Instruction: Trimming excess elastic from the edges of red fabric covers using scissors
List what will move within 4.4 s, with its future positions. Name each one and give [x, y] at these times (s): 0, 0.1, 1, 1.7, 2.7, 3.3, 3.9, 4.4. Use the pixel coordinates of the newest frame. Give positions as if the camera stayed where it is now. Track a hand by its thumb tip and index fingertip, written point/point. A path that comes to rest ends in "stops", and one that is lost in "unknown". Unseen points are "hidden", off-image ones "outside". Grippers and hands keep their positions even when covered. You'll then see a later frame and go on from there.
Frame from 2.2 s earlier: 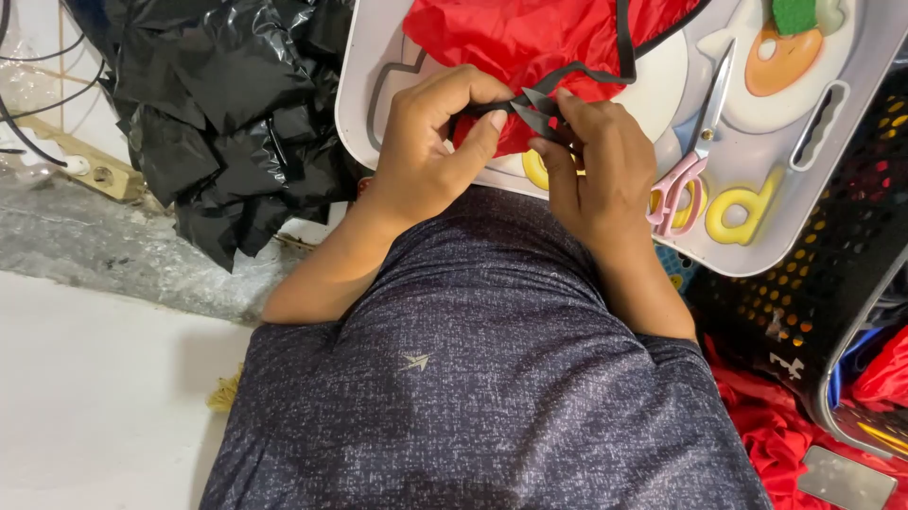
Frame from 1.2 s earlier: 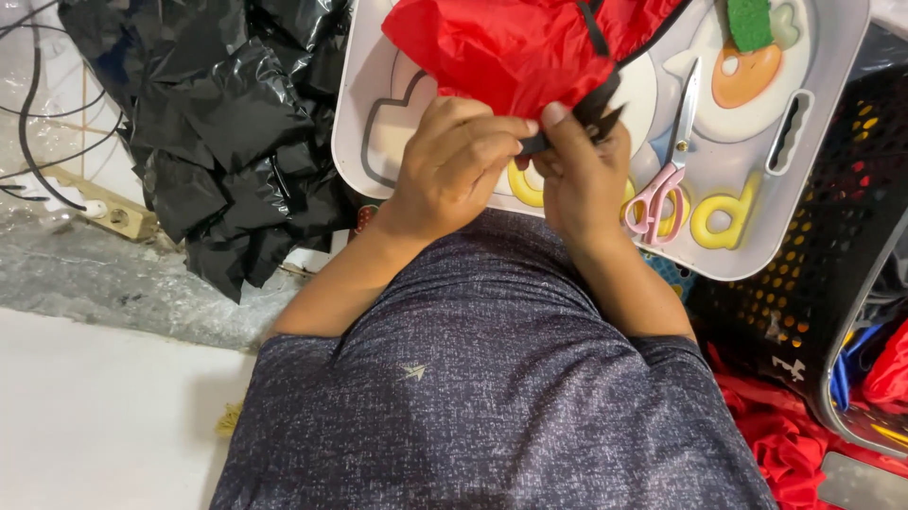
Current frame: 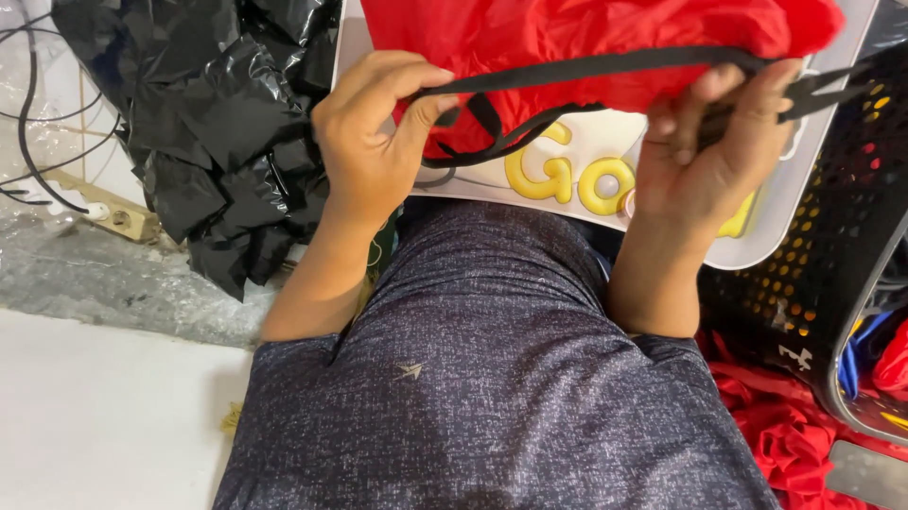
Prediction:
red fabric cover with black elastic: [582, 50] [559, 65] [509, 86] [508, 94] [509, 87] [477, 62] [499, 79] [504, 66]
black thread snips: [794, 99] [750, 103] [649, 98] [657, 83] [527, 136] [558, 83] [573, 116] [536, 120]
left hand: [463, 99]/[447, 77] [461, 97]/[458, 87] [484, 148]/[480, 139] [481, 152]/[488, 141] [479, 136]/[489, 137] [503, 158]/[498, 159] [484, 113]/[487, 103] [497, 119]/[495, 109]
right hand: [798, 82]/[754, 68] [740, 77]/[684, 67] [605, 77]/[606, 85] [626, 103]/[638, 37] [529, 143]/[532, 118] [565, 100]/[561, 72] [555, 126]/[575, 91] [535, 136]/[549, 99]

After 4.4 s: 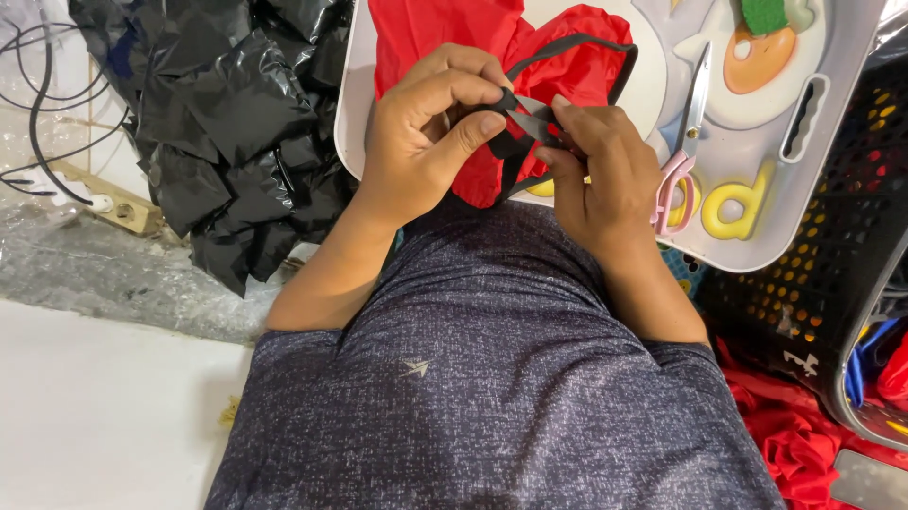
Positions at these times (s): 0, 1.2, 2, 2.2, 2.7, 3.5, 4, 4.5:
black thread snips: [546, 125] [576, 135] [575, 124] [560, 133] [546, 135] [551, 139] [543, 138] [579, 141]
left hand: [505, 124]/[504, 114] [498, 130]/[500, 115] [504, 129]/[490, 122] [506, 129]/[496, 121] [507, 124]/[502, 126] [507, 126]/[502, 129] [507, 132]/[504, 132] [512, 127]/[507, 125]
right hand: [546, 140]/[559, 103] [557, 146]/[577, 110] [541, 167]/[557, 120] [530, 161]/[550, 119] [534, 149]/[553, 118] [532, 156]/[555, 123] [529, 153]/[552, 126] [560, 153]/[586, 117]

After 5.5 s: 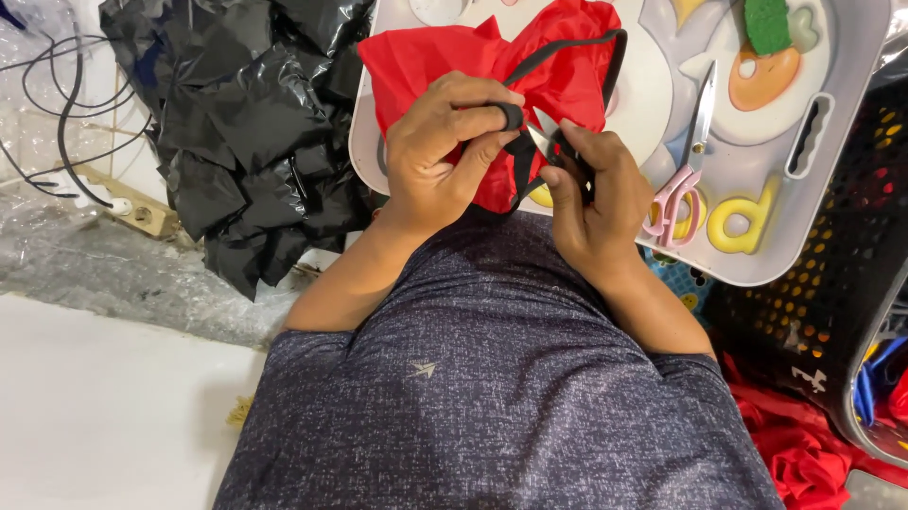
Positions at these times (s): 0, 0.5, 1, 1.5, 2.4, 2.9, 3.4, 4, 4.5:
black thread snips: [565, 153] [581, 149] [561, 155] [554, 152] [567, 153] [551, 155] [585, 151] [552, 154] [562, 156]
right hand: [544, 160]/[568, 129] [565, 157]/[588, 126] [541, 165]/[568, 131] [538, 161]/[560, 130] [548, 164]/[573, 132] [536, 165]/[559, 134] [568, 162]/[592, 126] [538, 163]/[561, 132] [548, 166]/[569, 133]

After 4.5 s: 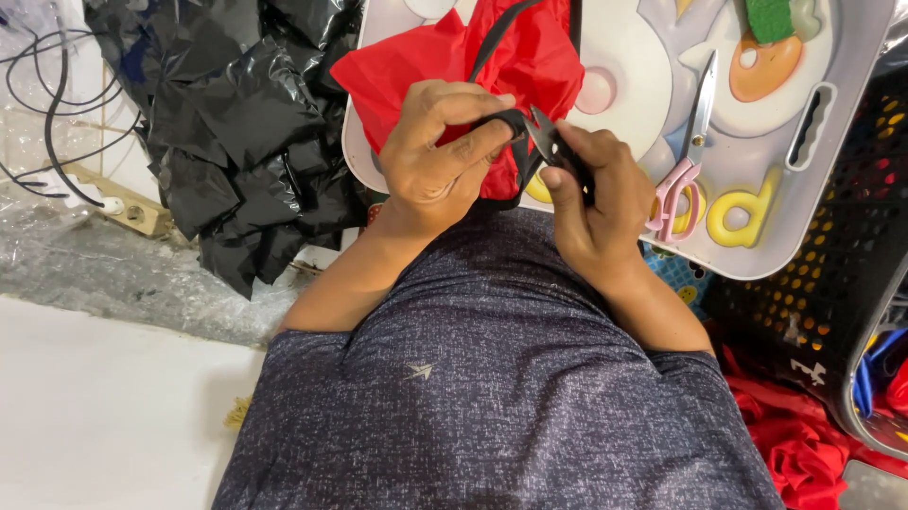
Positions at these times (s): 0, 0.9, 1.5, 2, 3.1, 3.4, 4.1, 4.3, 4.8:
red fabric cover with black elastic: [482, 68] [488, 66] [492, 60] [492, 62] [491, 64] [490, 64] [490, 71] [492, 69] [501, 78]
black thread snips: [559, 152] [548, 149] [584, 148] [566, 146] [561, 145] [560, 147] [560, 150] [577, 149] [561, 150]
right hand: [545, 162]/[566, 127] [542, 158]/[554, 124] [568, 163]/[596, 127] [549, 159]/[576, 124] [546, 158]/[571, 124] [541, 160]/[568, 128] [540, 161]/[569, 126] [560, 160]/[589, 128] [539, 160]/[570, 124]

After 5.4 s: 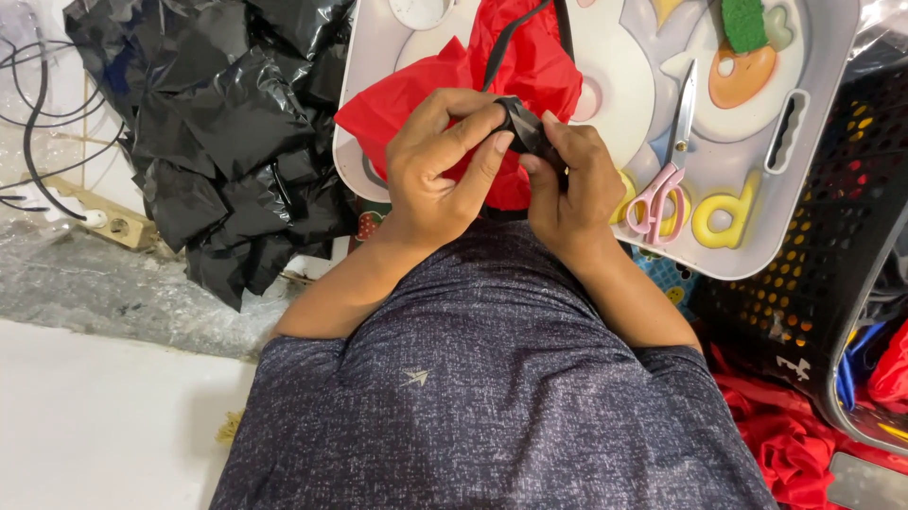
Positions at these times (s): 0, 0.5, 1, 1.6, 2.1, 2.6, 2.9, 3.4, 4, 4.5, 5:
red fabric cover with black elastic: [488, 78] [486, 75] [487, 76] [478, 77] [473, 78] [473, 78] [494, 81] [484, 84] [483, 85] [507, 85] [557, 58]
black thread snips: [539, 139] [557, 144] [572, 143] [551, 150] [580, 149] [562, 150] [580, 136] [543, 139] [531, 140] [655, 185] [645, 176]
left hand: [508, 138]/[511, 116] [507, 133]/[511, 110] [510, 132]/[517, 112] [515, 136]/[524, 132] [513, 135]/[522, 134] [508, 138]/[516, 133] [497, 128]/[494, 109] [495, 127]/[498, 105] [502, 137]/[509, 119] [485, 122]/[471, 114] [562, 157]/[582, 136]
right hand: [526, 149]/[551, 122] [541, 153]/[569, 120] [556, 153]/[584, 120] [533, 161]/[557, 128] [567, 160]/[592, 130] [551, 159]/[569, 129] [570, 153]/[588, 117] [529, 151]/[552, 118] [529, 151]/[542, 129] [627, 152]/[631, 144] [568, 175]/[588, 154]

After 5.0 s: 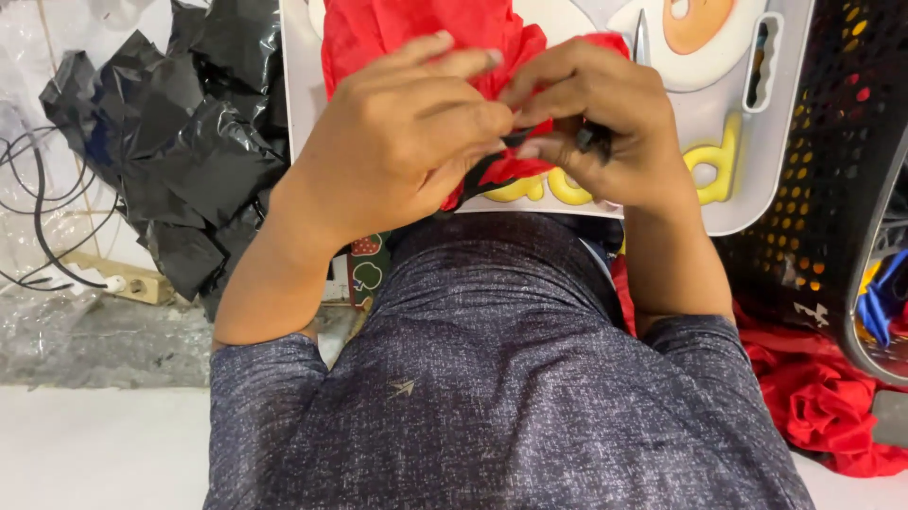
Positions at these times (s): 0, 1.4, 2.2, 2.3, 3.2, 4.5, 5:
red fabric cover with black elastic: [461, 42] [559, 30] [616, 27] [619, 24] [624, 25] [626, 71] [618, 81]
black thread snips: [590, 139] [641, 71] [739, 66] [724, 67] [693, 70] [701, 76] [703, 74]
left hand: [492, 141]/[500, 117] [572, 109]/[569, 81] [640, 29]/[629, 2] [645, 41]/outside [658, 58]/[674, 13] [646, 35]/outside [644, 43]/outside
right hand: [513, 156]/[524, 130] [594, 85]/[597, 63] [724, 97]/[732, 26] [696, 90]/[741, 42] [671, 84]/[712, 35] [674, 84]/[718, 37] [682, 79]/[721, 31]

